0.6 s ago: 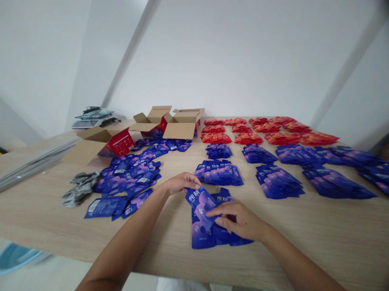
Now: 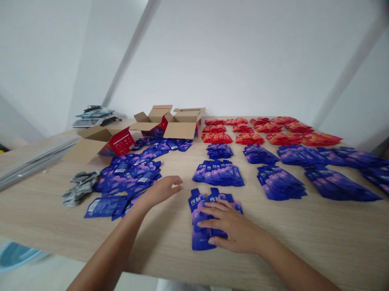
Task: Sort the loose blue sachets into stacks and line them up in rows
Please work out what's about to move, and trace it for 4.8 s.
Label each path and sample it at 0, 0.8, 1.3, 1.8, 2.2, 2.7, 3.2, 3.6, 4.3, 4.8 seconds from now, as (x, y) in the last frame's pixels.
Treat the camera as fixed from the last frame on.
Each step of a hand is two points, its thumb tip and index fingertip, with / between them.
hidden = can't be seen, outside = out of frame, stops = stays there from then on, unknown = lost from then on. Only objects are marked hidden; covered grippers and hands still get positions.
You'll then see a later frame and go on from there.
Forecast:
blue sachet: (199, 211) (207, 216) stops
blue sachet: (132, 203) (179, 180) (187, 178) (220, 180) (217, 181) (217, 211) (214, 217) stops
blue sachet: hidden hidden hidden hidden hidden (150, 168) (155, 170) (220, 186) (229, 182) (225, 205)
left hand: (181, 187)/(182, 185) (182, 184)/(185, 173) (186, 184)/(196, 180) (204, 185)/(206, 173) (227, 202)/(221, 199) (162, 176)/(157, 172) (152, 178)/(155, 175) (214, 184)/(211, 191) (227, 194)/(221, 187) (211, 201)/(206, 197)
right hand: (212, 247)/(199, 228) (214, 230)/(207, 227) (222, 200)/(216, 191) (226, 195)/(227, 201) (225, 194)/(224, 200) (221, 203)/(215, 194) (227, 202)/(218, 200) (222, 196)/(220, 204) (226, 196)/(226, 208) (223, 199)/(231, 215)

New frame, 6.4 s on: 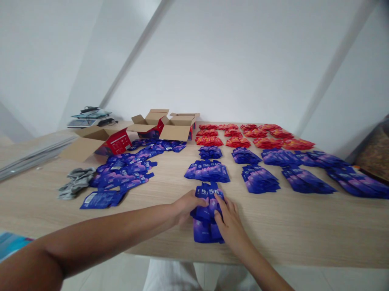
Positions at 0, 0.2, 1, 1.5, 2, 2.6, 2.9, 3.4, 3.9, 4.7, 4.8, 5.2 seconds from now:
stack of blue sachets: (208, 213) (209, 213) (214, 194) (205, 198) (202, 198) (204, 193) (206, 190) (210, 188) (209, 190) (208, 194) stops
left hand: (214, 205)/(215, 198) (214, 204)/(213, 193) (219, 200)/(212, 180) (208, 194)/(197, 171) (203, 216)/(199, 176) (209, 203)/(202, 174) (210, 198)/(205, 179) (214, 197)/(206, 175) (204, 201)/(204, 180) (207, 211)/(207, 184) (206, 210)/(207, 183) (210, 208)/(206, 185)
right hand: (218, 211)/(216, 195) (221, 211)/(219, 196) (219, 198)/(236, 178) (207, 200)/(215, 177) (204, 197)/(215, 177) (208, 196)/(212, 181) (207, 192)/(212, 182) (213, 186)/(219, 178) (211, 194)/(218, 179) (205, 201)/(213, 182) stops

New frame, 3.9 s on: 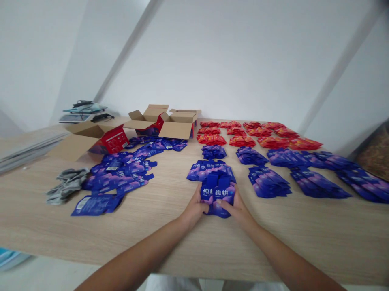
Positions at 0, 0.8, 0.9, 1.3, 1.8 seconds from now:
stack of blue sachets: (218, 196) (216, 200) (217, 200) (217, 201) (229, 194)
left hand: (211, 208)/(210, 183) (215, 219)/(214, 188) (213, 218)/(214, 187) (219, 216)/(212, 189) (233, 203)/(223, 185)
right hand: (219, 199)/(226, 182) (212, 207)/(220, 185) (213, 206)/(221, 185) (213, 210)/(219, 187) (229, 195)/(233, 183)

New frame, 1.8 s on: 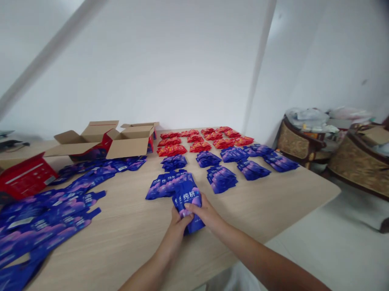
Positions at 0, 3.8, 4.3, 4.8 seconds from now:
stack of blue sachets: (188, 204) (301, 183) stops
right hand: (186, 204)/(192, 190) (306, 196)/(300, 177) (312, 198)/(307, 175) (310, 193)/(307, 176)

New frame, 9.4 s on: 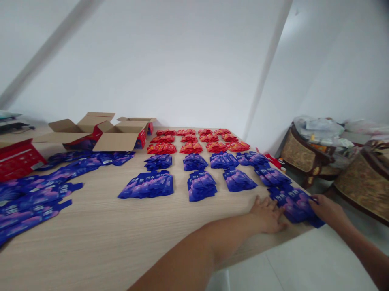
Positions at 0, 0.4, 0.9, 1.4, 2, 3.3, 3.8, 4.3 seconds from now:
left hand: (293, 227)/(286, 208) (291, 226)/(286, 208) (292, 225)/(286, 208) (291, 225)/(287, 208) (292, 228)/(290, 211) (89, 168)/(87, 160) (112, 156)/(111, 157) (126, 155)/(122, 152)
right hand: (308, 198)/(310, 198) (300, 199)/(303, 192) (296, 202)/(300, 193) (296, 204)/(296, 195) (294, 206)/(298, 197) (170, 195)/(167, 184) (174, 194)/(171, 183) (174, 193)/(171, 184)

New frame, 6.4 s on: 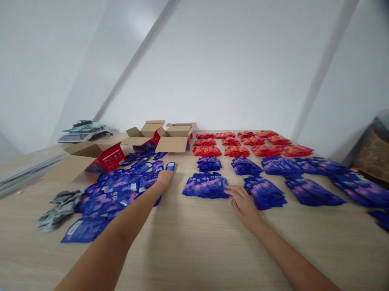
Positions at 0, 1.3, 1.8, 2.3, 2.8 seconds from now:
blue sachet: (169, 170) (207, 214) (211, 229) (214, 231) (232, 229)
blue sachet: hidden hidden (174, 219) (178, 233) (210, 236)
left hand: (173, 177)/(172, 177) (176, 190)/(177, 188) (183, 237)/(183, 218) (201, 286)/(196, 236) (226, 275)/(219, 233)
right hand: (234, 199)/(223, 192) (211, 218)/(211, 225) (215, 227)/(220, 227) (213, 257)/(203, 231) (236, 248)/(226, 229)

